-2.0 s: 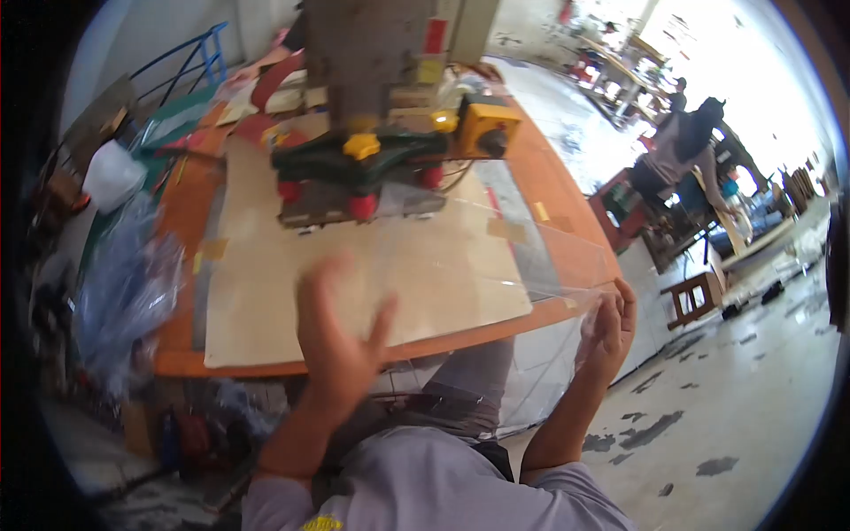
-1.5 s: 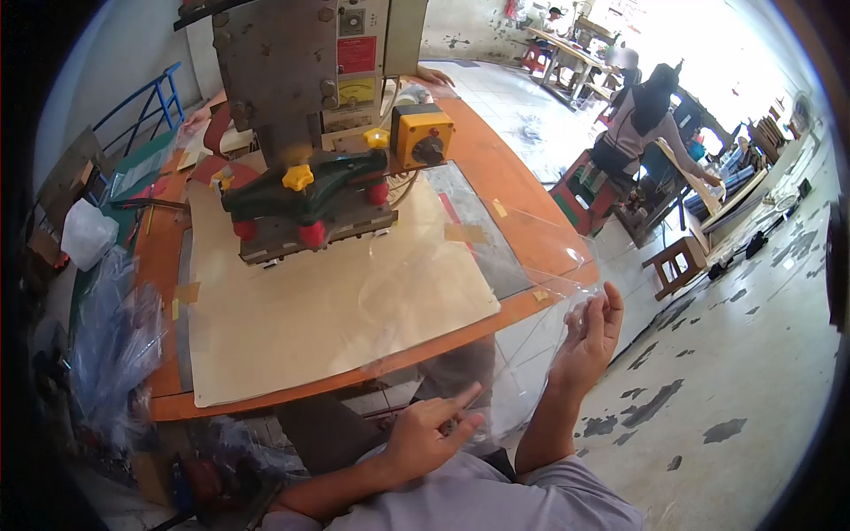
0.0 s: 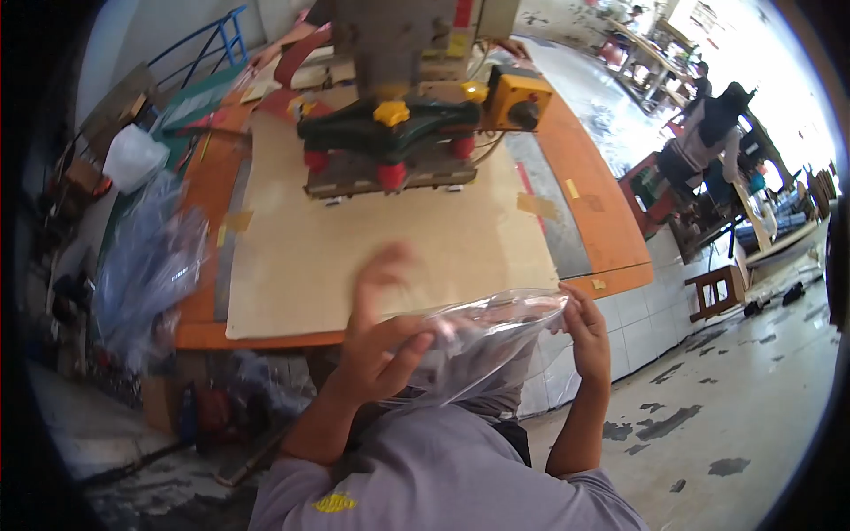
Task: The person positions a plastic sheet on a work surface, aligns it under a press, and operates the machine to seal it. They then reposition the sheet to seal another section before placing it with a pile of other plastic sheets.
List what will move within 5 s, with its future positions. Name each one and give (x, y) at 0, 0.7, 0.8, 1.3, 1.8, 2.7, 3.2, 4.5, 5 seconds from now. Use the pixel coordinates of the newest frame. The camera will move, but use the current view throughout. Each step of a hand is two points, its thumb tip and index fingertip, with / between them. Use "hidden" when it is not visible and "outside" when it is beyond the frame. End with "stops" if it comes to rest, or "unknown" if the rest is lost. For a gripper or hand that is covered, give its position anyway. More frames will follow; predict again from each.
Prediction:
clear plastic sheet bag: (485, 348) (494, 360) (493, 365) (511, 361) (518, 360) (520, 360) (520, 341) (412, 315) (419, 312)
left hand: (433, 336)/(435, 326) (492, 341)/(501, 327) (497, 348)/(504, 332) (496, 342)/(502, 325) (508, 337)/(518, 316) (512, 341)/(525, 318) (427, 320)/(424, 298) (317, 265)/(328, 261) (360, 301)/(342, 250)
right hand: (566, 306)/(560, 285) (512, 354)/(509, 301) (516, 348)/(510, 306) (527, 317)/(528, 302) (536, 320)/(538, 298) (540, 311)/(541, 299) (637, 239)/(630, 238) (494, 203)/(485, 207) (480, 220)/(475, 214)

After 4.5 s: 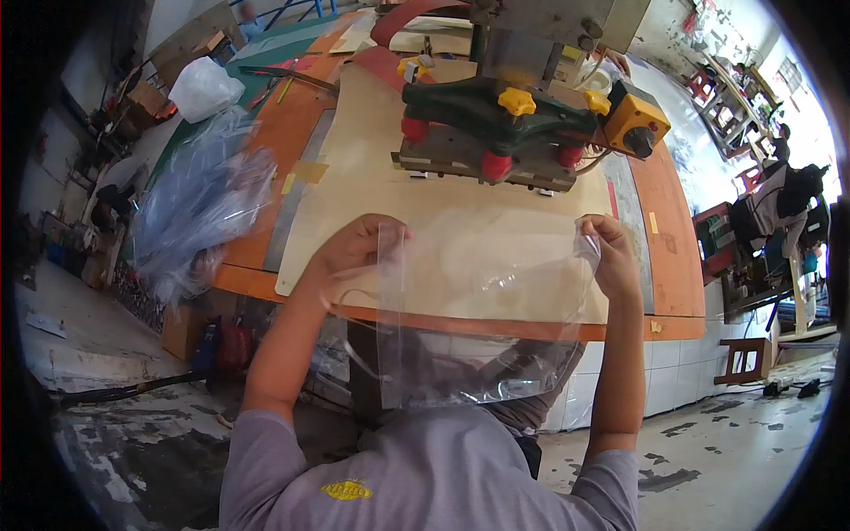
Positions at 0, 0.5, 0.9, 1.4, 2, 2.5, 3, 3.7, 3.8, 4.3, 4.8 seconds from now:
clear plastic sheet bag: (481, 316) (486, 313) (476, 309) (474, 295) (483, 292) (476, 289) (477, 288) (476, 286) (475, 289) (483, 302) (492, 309)
left hand: (394, 240)/(407, 238) (430, 287)/(423, 229) (416, 257)/(419, 202) (420, 272)/(430, 225) (426, 272)/(441, 229) (424, 264)/(435, 228) (417, 265)/(431, 228) (415, 251)/(431, 222) (416, 243)/(425, 216) (420, 228)/(412, 213) (455, 244)/(459, 231)
right hand: (588, 221)/(578, 223) (567, 233)/(564, 225) (559, 261)/(548, 236) (556, 267)/(551, 252) (563, 259)/(562, 247) (568, 260)/(554, 237) (571, 264)/(564, 248) (567, 264)/(566, 250) (565, 263)/(563, 249) (567, 265)/(567, 253) (553, 259)/(569, 222)

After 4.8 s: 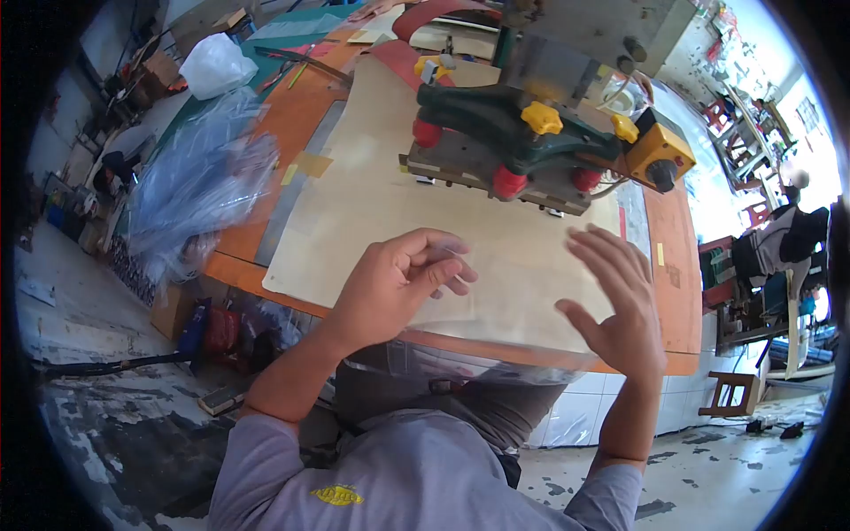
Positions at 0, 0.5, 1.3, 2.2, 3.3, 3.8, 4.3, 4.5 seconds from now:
clear plastic sheet bag: (489, 339) (490, 398) (486, 404) (480, 385) (577, 460) (510, 392) (505, 405) (502, 405)
left hand: (457, 266)/(463, 252) (494, 303)/(511, 284) (495, 298)/(510, 290) (427, 246)/(448, 239) (308, 298)/(335, 260) (358, 293)/(370, 267) (325, 317)/(340, 290) (325, 315)/(336, 290)
right hand: (560, 295)/(581, 256) (538, 324)/(537, 318) (545, 333)/(541, 317) (557, 359)/(556, 317) (696, 441)/(708, 440) (643, 352)/(636, 361) (632, 370)/(637, 373) (631, 372)/(635, 369)

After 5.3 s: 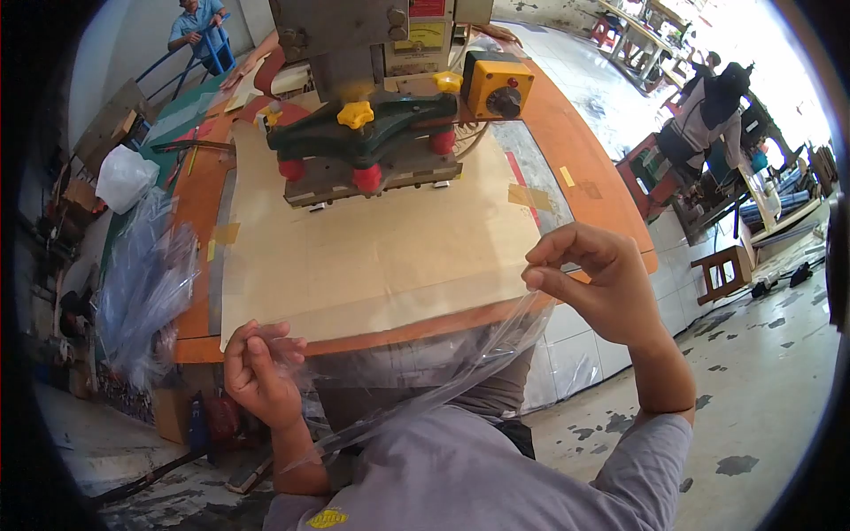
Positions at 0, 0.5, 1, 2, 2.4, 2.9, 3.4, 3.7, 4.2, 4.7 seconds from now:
clear plastic sheet bag: (409, 356) (410, 355) (400, 323) (393, 291) (380, 290) stops
left hand: (250, 341)/(251, 317) (249, 348)/(250, 324) (270, 292)/(272, 275) (312, 240)/(309, 238) (309, 244)/(308, 234) (310, 241)/(309, 230) (321, 251)/(322, 231) (335, 258)/(327, 225) (326, 264)/(324, 238) (318, 265)/(321, 239)
right hand: (529, 278)/(532, 263) (529, 277)/(530, 257) (502, 225)/(504, 227) (451, 209)/(445, 197) (458, 222)/(445, 201) (445, 228)/(436, 203) (447, 223)/(438, 200) stops

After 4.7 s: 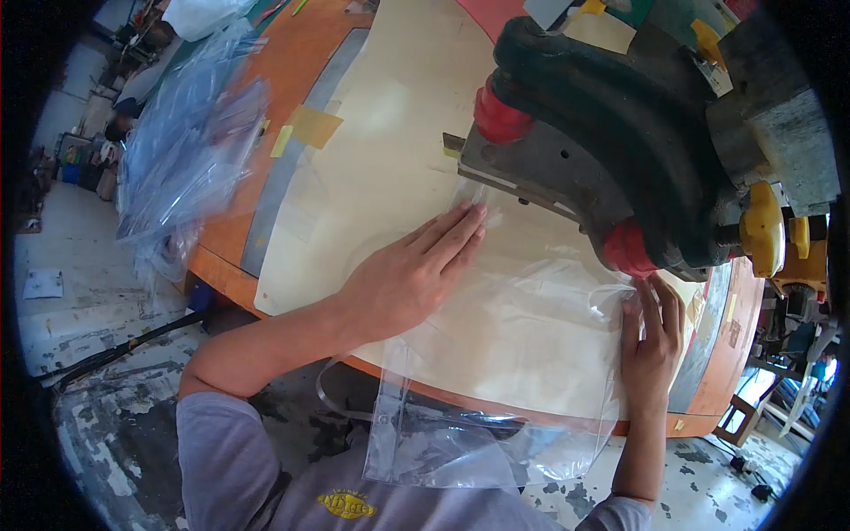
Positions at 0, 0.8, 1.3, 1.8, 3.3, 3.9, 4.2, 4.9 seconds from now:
clear plastic sheet bag: (507, 353) (509, 352) (532, 351) (523, 349) (522, 349) (539, 349) (541, 347) (536, 336)
left hand: (445, 265)/(470, 231) (444, 258)/(470, 225) (444, 254)/(477, 221) (444, 258)/(473, 225) (451, 254)/(471, 223) (443, 289)/(459, 257) (443, 294)/(457, 266) unknown
right hand: (633, 306)/(642, 275) (632, 298)/(643, 268) (631, 297)/(647, 270) (634, 297)/(648, 270) (636, 302)/(649, 277) (637, 353)/(648, 325) (637, 360)/(647, 334) (638, 358)/(648, 335)

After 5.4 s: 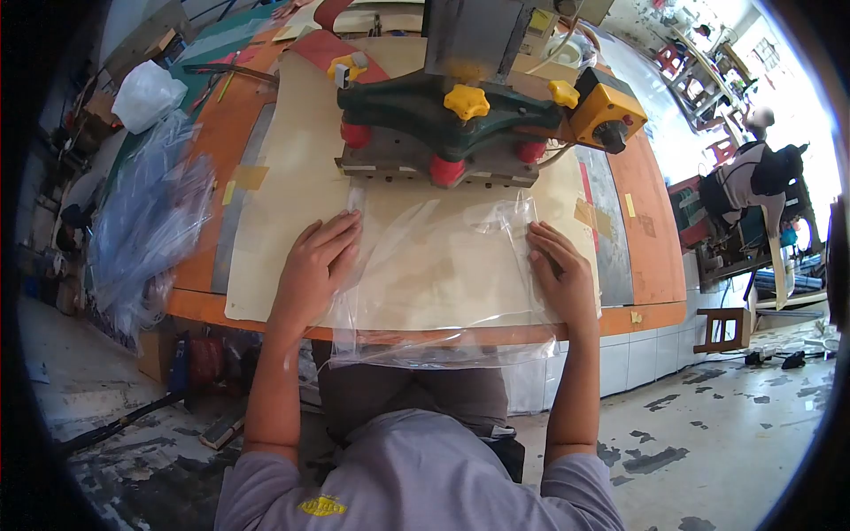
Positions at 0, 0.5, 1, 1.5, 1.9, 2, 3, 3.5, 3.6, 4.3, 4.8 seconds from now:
clear plastic sheet bag: (442, 272) (442, 274) (436, 273) (447, 310) (418, 370) (417, 389) (409, 364) (421, 382) (426, 388) (436, 400) (471, 382)
left hand: (354, 249)/(359, 226) (354, 250)/(357, 226) (356, 257)/(359, 229) (400, 345)/(389, 290) (440, 404)/(474, 373) (461, 397)/(480, 355) (446, 445)/(461, 302) (413, 386)/(409, 370) (425, 401)/(420, 386) (472, 366)/(462, 363) (430, 350)/(422, 312)
right hand: (536, 256)/(533, 235) (534, 254)/(541, 223) (534, 222)/(542, 214) (566, 266)/(559, 265) (548, 313)/(544, 311) (540, 322)/(536, 323) (491, 400)/(511, 369) (489, 413)/(493, 348) (494, 405)/(490, 359) (516, 388)/(553, 337) (543, 318)/(551, 304)

